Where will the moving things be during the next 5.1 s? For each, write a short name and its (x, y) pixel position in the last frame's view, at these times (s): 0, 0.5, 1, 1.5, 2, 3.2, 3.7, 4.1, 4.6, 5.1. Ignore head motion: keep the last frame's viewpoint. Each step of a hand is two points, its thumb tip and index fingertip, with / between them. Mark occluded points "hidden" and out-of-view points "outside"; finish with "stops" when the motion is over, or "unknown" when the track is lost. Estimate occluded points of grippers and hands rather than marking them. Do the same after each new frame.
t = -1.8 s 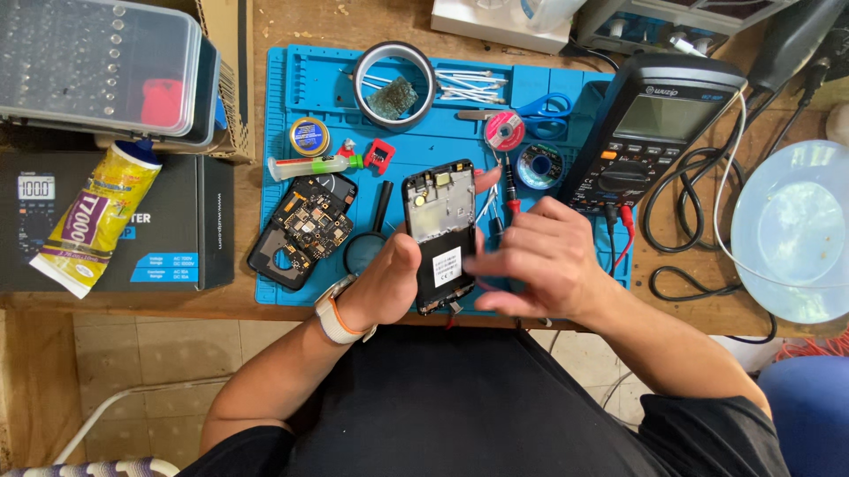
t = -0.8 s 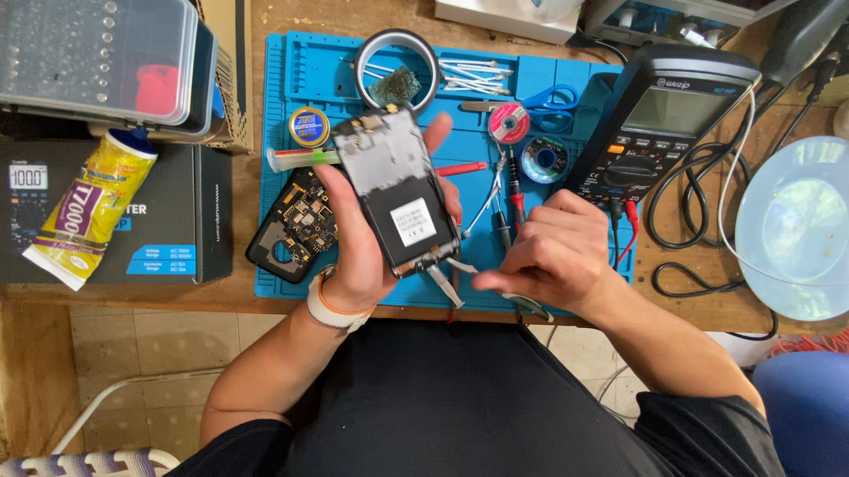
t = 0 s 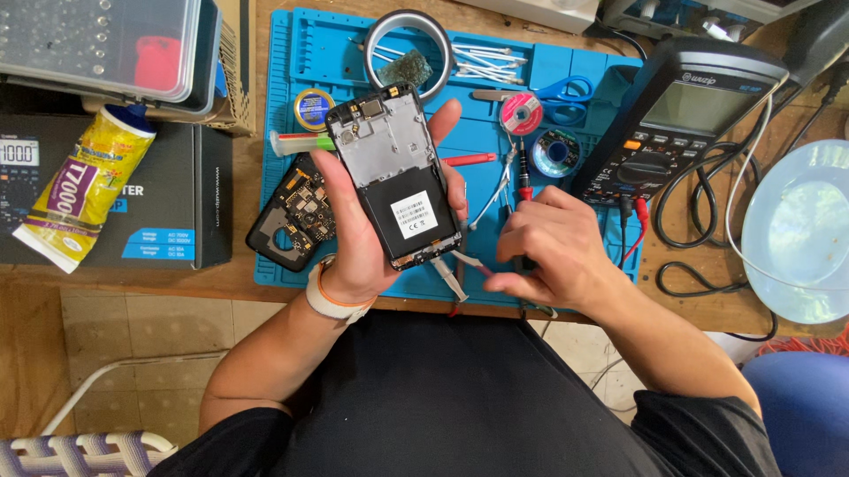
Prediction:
opened black smartphone with cracked screen: (394, 178) (396, 181) (400, 182) (418, 198) (513, 167) (531, 140) (525, 149) (516, 160) (480, 166) (488, 177)
left hand: (316, 167)/(461, 115) (325, 160)/(463, 138) (332, 158)/(467, 146) (358, 196)/(490, 158) (402, 205)/(455, 193) (470, 241)/(441, 249) (467, 249)/(474, 202) (474, 247)/(441, 142) (468, 224)/(433, 127) (456, 210)/(419, 113)
right hand: (493, 294)/(509, 262) (473, 278)/(519, 270) (485, 260)/(466, 270) (481, 271)/(498, 254) (524, 235)/(519, 252) (567, 209)/(553, 224) (577, 205)/(551, 207) (575, 211)/(560, 225) (525, 229)/(515, 235) (524, 226)/(487, 228)

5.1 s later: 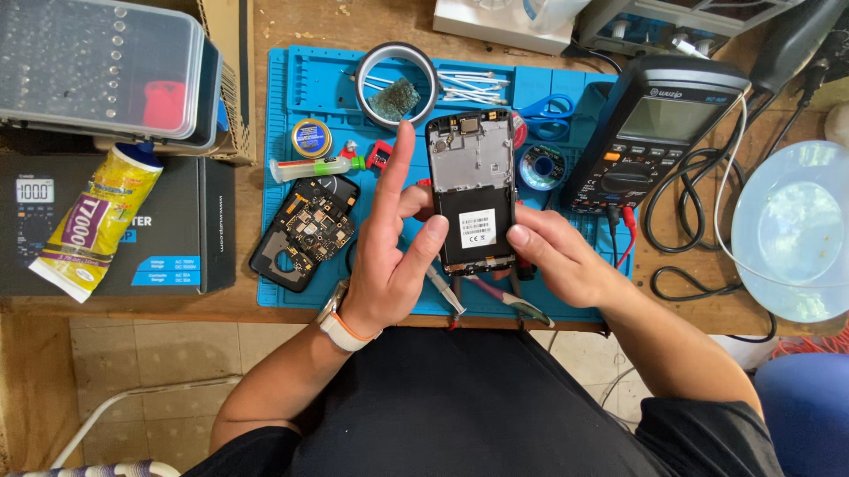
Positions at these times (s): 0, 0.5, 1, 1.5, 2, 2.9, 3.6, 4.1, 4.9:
opened black smartphone with cracked screen: (472, 192) (478, 198) (479, 199) (483, 223) (472, 201) (398, 222) (404, 221) (401, 192) (444, 197)
left hand: (442, 224)/(403, 137) (443, 228)/(414, 144) (440, 223)/(410, 135) (444, 237)/(433, 152) (451, 230)/(462, 166) (366, 204)/(385, 161) (369, 204)/(386, 157) (358, 193)/(358, 141) (446, 246)/(423, 149)
right hand: (511, 236)/(477, 241) (513, 233)/(501, 257) (515, 244)/(483, 196) (479, 259)/(458, 288) (496, 240)/(487, 225) (382, 31)/outside (434, 161)/(448, 172) (437, 199)/(460, 225) (484, 210)/(419, 168)

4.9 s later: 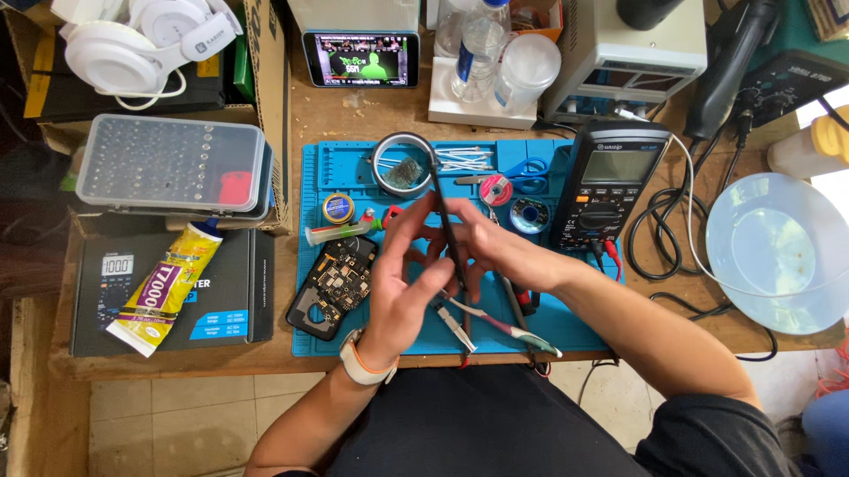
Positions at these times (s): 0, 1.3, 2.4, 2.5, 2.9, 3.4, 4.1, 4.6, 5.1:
opened black smartphone with cracked screen: (448, 236) (467, 208) (468, 213) (467, 213) (465, 216) (464, 222) (463, 222) stops
left hand: (454, 271)/(429, 202) (448, 276)/(436, 239) (448, 278)/(438, 245) (445, 280)/(439, 249) (445, 276)/(439, 247) (442, 278)/(440, 251) (444, 275)/(439, 248) (443, 275)/(440, 248) (436, 264)/(417, 227)
right hand: (480, 239)/(427, 219) (512, 182)/(427, 249) (531, 190)/(440, 263) (527, 190)/(434, 260) (511, 189)/(428, 253) (508, 192)/(434, 253) (509, 193)/(445, 266) (510, 191)/(442, 270) (496, 191)/(421, 258)

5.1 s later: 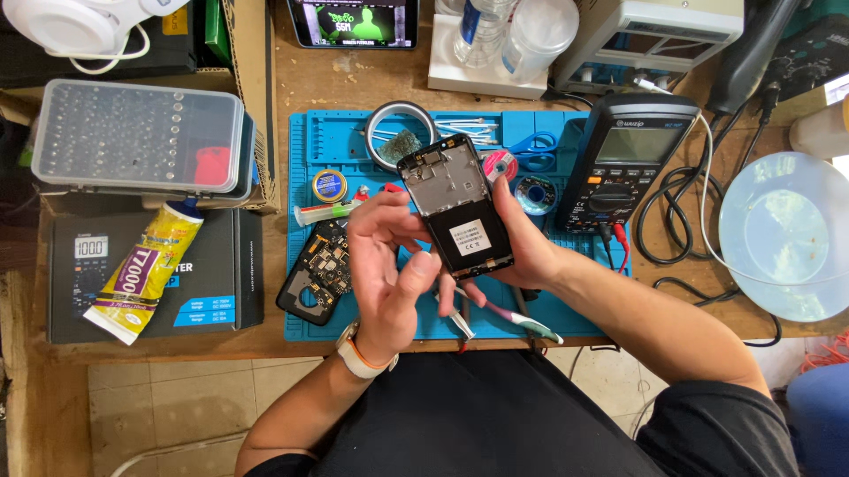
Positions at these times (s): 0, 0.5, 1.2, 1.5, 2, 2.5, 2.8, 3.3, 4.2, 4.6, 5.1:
opened black smartphone with cracked screen: (456, 207) (455, 215) (390, 262) (377, 255) (366, 256) (359, 251) (367, 253) (372, 254) stops
left hand: (433, 257)/(412, 213) (414, 252)/(396, 209) (320, 252)/(401, 193) (298, 246)/(377, 183) (291, 251)/(371, 189) (282, 252)/(364, 192) (297, 245)/(376, 194) (306, 241)/(381, 194) (312, 238)/(385, 192) (316, 240)/(387, 194) (317, 242)/(389, 196)
right hand: (502, 174)/(417, 247) (459, 238)/(440, 271) (434, 308)/(441, 333) (446, 322)/(466, 309) (476, 182)/(484, 172) (498, 109)/(507, 109) (479, 121)/(481, 112) (473, 122)/(483, 115) (492, 110)/(501, 113) (480, 117)/(489, 115) (474, 112)/(483, 114)

